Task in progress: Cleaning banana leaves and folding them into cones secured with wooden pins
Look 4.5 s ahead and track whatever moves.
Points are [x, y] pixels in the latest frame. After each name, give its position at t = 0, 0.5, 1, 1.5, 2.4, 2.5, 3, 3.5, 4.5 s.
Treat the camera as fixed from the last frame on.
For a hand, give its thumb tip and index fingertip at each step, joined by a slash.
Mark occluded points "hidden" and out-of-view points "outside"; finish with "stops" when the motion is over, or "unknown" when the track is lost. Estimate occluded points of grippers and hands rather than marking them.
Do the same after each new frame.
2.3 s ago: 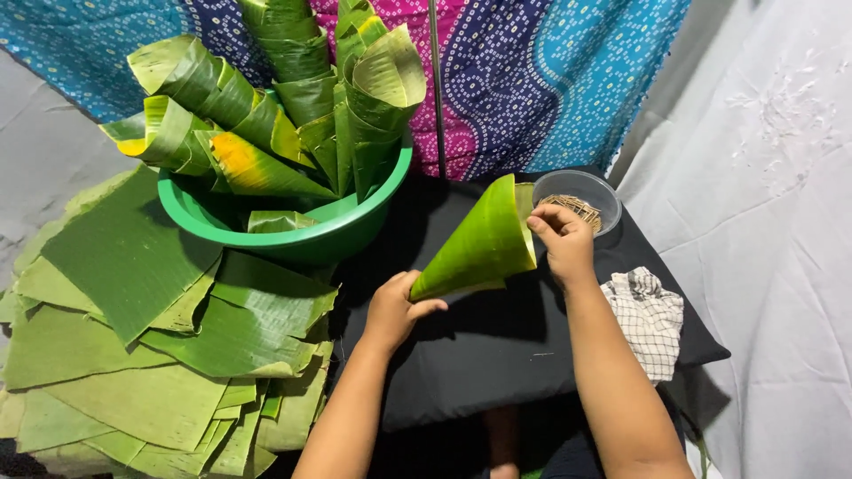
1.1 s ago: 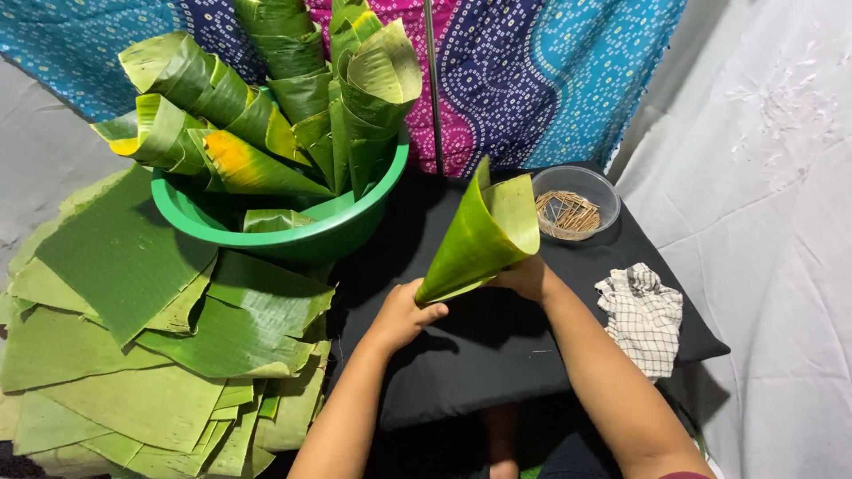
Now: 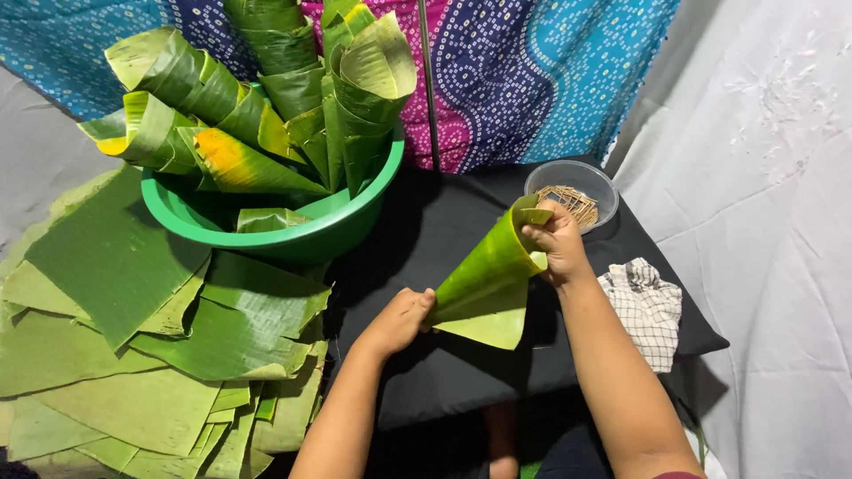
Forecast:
light green banana leaf cone: [490, 273] [489, 250] [479, 249] [480, 251] [477, 214] [481, 205] [484, 201] [509, 188] [435, 227]
left hand: [432, 288]/[430, 331] [443, 289]/[442, 293] [441, 290]/[433, 291] [438, 318]/[437, 305] [446, 289]/[446, 291] [451, 286]/[439, 252] [489, 253]/[513, 174] [526, 223]/[530, 212] [461, 245]/[459, 228]
right hand: [518, 229]/[534, 221] [550, 198]/[535, 184] [520, 208]/[534, 186] [515, 210]/[528, 195] [462, 268]/[467, 229] [468, 258]/[471, 223] [490, 240]/[492, 227] [583, 169]/[571, 177] [515, 238]/[506, 232]

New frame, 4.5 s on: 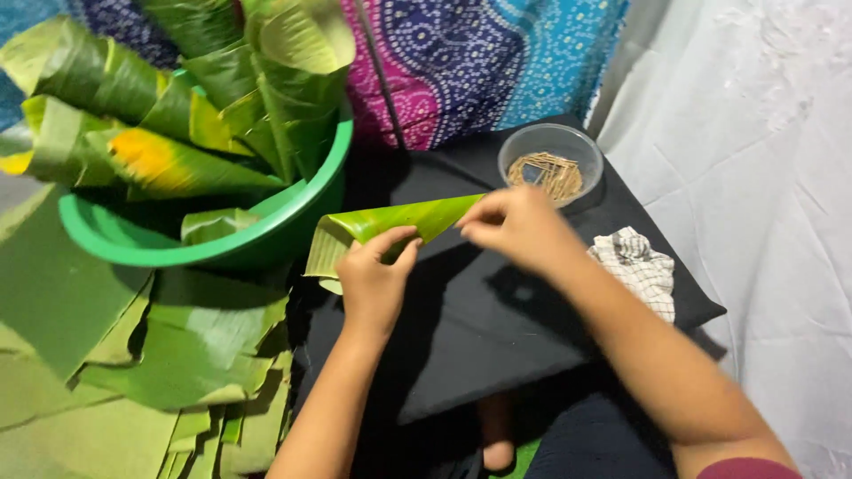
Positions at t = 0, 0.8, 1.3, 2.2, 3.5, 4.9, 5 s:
light green banana leaf cone: [386, 229] [356, 269] [366, 281] [384, 276] [393, 296] [302, 10] [310, 16]
small wooden pin: [457, 228] [411, 268] [426, 275] [422, 279] hidden hidden hidden
left hand: [418, 246]/[413, 227] [401, 276]/[404, 267] [408, 285]/[414, 270] [420, 290]/[409, 271] [388, 342]/[366, 316] [337, 80]/outside [339, 90]/[277, 12]
right hand: [476, 234]/[467, 227] [416, 268]/[416, 256] [428, 285]/[423, 278] [429, 279]/[426, 279] [423, 310]/[430, 283] [354, 87]/[320, 24] [355, 94]/[327, 45]

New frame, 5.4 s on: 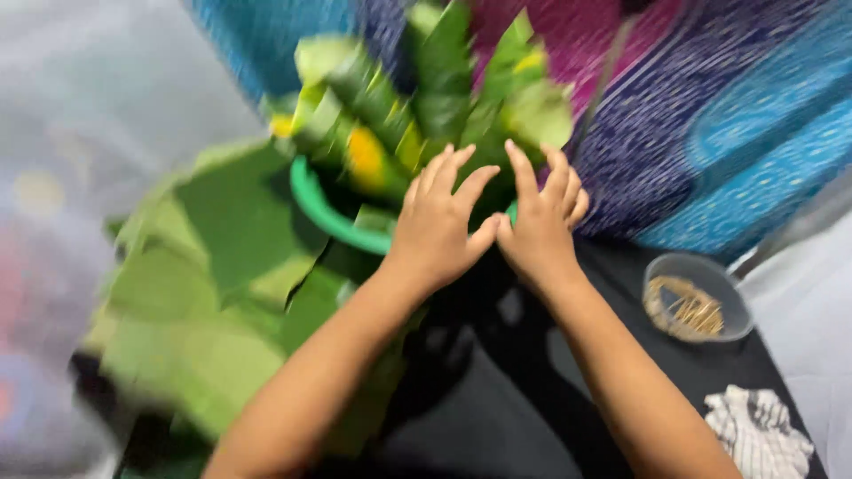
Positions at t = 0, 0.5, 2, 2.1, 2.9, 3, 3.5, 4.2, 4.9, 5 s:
dark green banana leaf: hidden hidden [179, 292] [206, 290] [565, 414] [562, 406] [571, 402] [571, 395] [566, 404] [566, 403]
white checkered cloth: [759, 436] [759, 436] [759, 436] [759, 436] [759, 436] [727, 459] [781, 427] [494, 360] [616, 346] [622, 347]
left hand: [495, 220]/[494, 165] [230, 393]/[225, 348] unknown
right hand: [503, 222]/[511, 143] [278, 410]/[267, 365] [323, 265]/[333, 250] [356, 262]/[364, 245] [700, 384]/[711, 373] [690, 410]/[709, 377] [770, 441]/[771, 394] [497, 373]/[483, 344] [618, 360]/[608, 335] [625, 361]/[616, 336]

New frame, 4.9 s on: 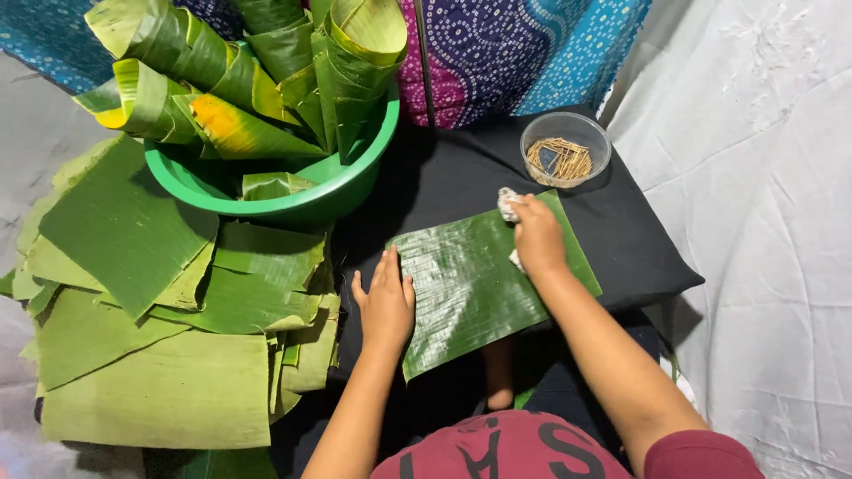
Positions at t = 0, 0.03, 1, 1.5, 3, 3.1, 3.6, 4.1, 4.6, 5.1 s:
dark green banana leaf: [486, 279] [485, 278] [492, 271] [497, 273] [476, 284] [483, 271] [505, 286] [491, 291] [478, 297] [483, 284]
white checkered cloth: [513, 213] [517, 212] [485, 268] [598, 243] [510, 263] [433, 276] [391, 280] [486, 224] [515, 203] [397, 331]
left hand: [407, 278]/[393, 246] [407, 277]/[394, 246] [415, 282]/[414, 250] [435, 291]/[440, 263] [412, 304]/[394, 278] [406, 306]/[397, 285] [406, 323]/[395, 291] [411, 322]/[416, 293] [404, 318]/[404, 290] [404, 310]/[393, 283]
right hand: [523, 225]/[510, 206] [529, 223]/[516, 204] [491, 286]/[476, 255] [599, 250]/[589, 226] [516, 278]/[493, 250] [446, 280]/[421, 260] [399, 279]/[387, 263] [490, 218]/[486, 202] [530, 210]/[517, 188] [422, 366]/[406, 315]

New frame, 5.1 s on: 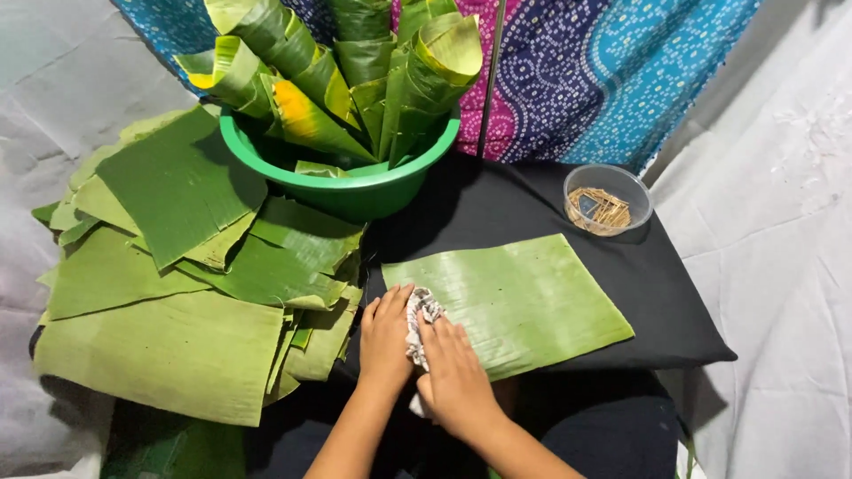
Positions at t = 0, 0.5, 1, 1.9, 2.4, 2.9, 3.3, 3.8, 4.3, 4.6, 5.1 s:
dark green banana leaf: [503, 309] [484, 312] [494, 312] [526, 313] [566, 363] [612, 378] [515, 312] [502, 296] [503, 295] [496, 283] [504, 272]
white checkered cloth: [422, 326] [572, 301] [650, 280] [659, 309] stops
left hand: [423, 318]/[416, 292] [426, 312]/[421, 293] [425, 317]/[425, 298] [499, 405]/[506, 398] [512, 400]/[525, 394] [509, 427]/[537, 383] [451, 308]/[483, 263] [444, 270]/[462, 241] [462, 276]/[463, 246] [449, 270]/[452, 240] [449, 263]/[467, 250]
right hand: [431, 377]/[425, 322] [577, 328]/[568, 306] [626, 317]/[612, 290] [604, 397]/[604, 396] [627, 334]/[625, 301] [559, 446]/[560, 405] [510, 292]/[506, 278] [509, 267]/[512, 248] [511, 266]/[509, 251] [524, 256]/[518, 241] [529, 253]/[518, 266]

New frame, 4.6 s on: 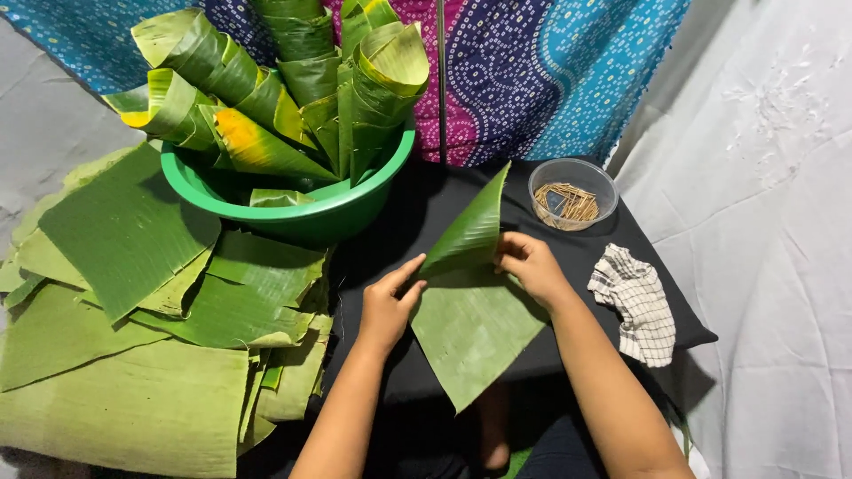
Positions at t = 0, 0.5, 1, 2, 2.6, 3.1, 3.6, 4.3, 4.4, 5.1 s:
dark green banana leaf: [474, 293] [480, 281] [495, 276] [471, 281] [470, 263] [493, 273] [494, 271] [487, 276] [483, 276] [474, 241]
left hand: [423, 286]/[423, 255] [421, 280]/[437, 266] [427, 287]/[431, 278] [410, 299]/[416, 268] [391, 270]/[409, 253] [423, 275]/[439, 270] [440, 310]/[439, 263] [454, 330]/[441, 278] [456, 344]/[443, 282] [422, 287]/[435, 273]
right hand: [500, 261]/[493, 247] [505, 257]/[496, 272] [506, 253]/[509, 241] [518, 237]/[514, 240] [570, 236]/[534, 211] [505, 277]/[508, 242] [497, 270]/[510, 252] [525, 240]/[529, 239] [524, 242]/[527, 239] [516, 259]/[502, 240]

